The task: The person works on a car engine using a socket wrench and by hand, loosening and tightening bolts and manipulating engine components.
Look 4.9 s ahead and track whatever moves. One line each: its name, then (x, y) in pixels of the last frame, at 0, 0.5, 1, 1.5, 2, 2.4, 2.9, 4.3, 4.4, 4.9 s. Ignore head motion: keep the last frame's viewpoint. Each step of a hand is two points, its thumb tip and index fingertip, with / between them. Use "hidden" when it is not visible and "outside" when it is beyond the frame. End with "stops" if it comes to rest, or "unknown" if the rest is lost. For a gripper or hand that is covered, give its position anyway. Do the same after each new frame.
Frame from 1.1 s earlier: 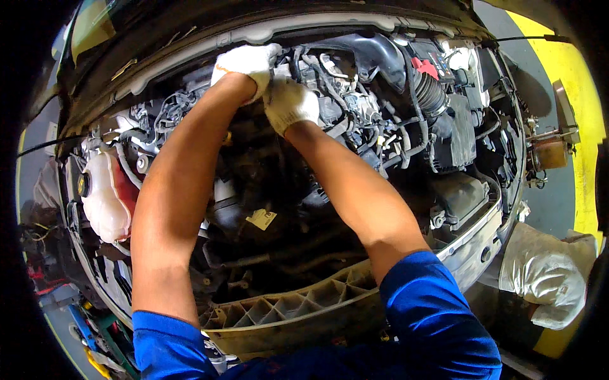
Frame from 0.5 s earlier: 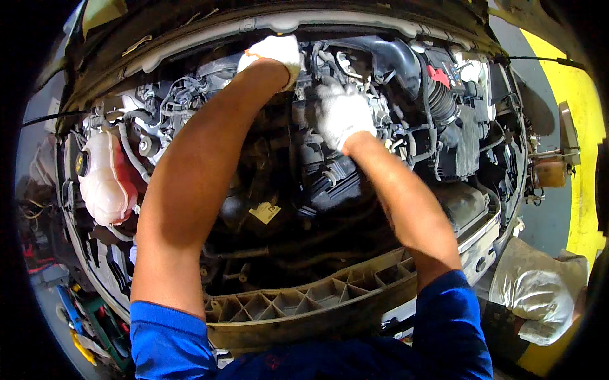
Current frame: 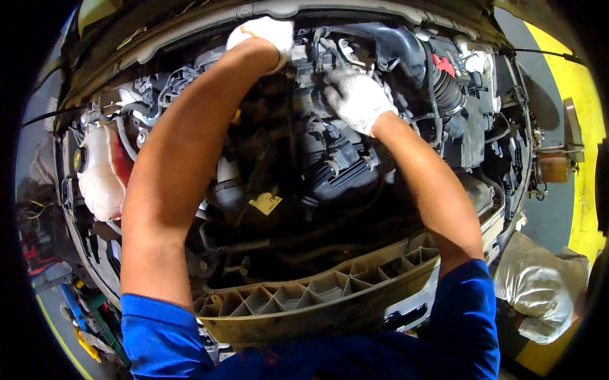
socket wrench with black handle and long extension: (290, 114) (283, 122) (288, 122) (285, 123) (293, 122) (291, 112) (293, 119) (203, 275) (208, 275) (205, 268)
left hand: (290, 45)/(282, 38) (278, 42)/(283, 30) (288, 46)/(284, 33) (291, 48)/(281, 33) (311, 51)/(286, 41) (293, 27)/(299, 42) (309, 43)/(311, 36) (172, 235)/(190, 220) (173, 231)/(193, 218) (171, 230)/(188, 220)
right hand: (326, 90)/(326, 82) (277, 72)/(283, 66) (276, 73)/(282, 66) (282, 71)/(288, 65) (281, 61)/(288, 57) (293, 63)/(289, 53) (298, 61)/(302, 58) (298, 75)/(302, 69) (297, 79)/(302, 73) (291, 81)/(291, 75)

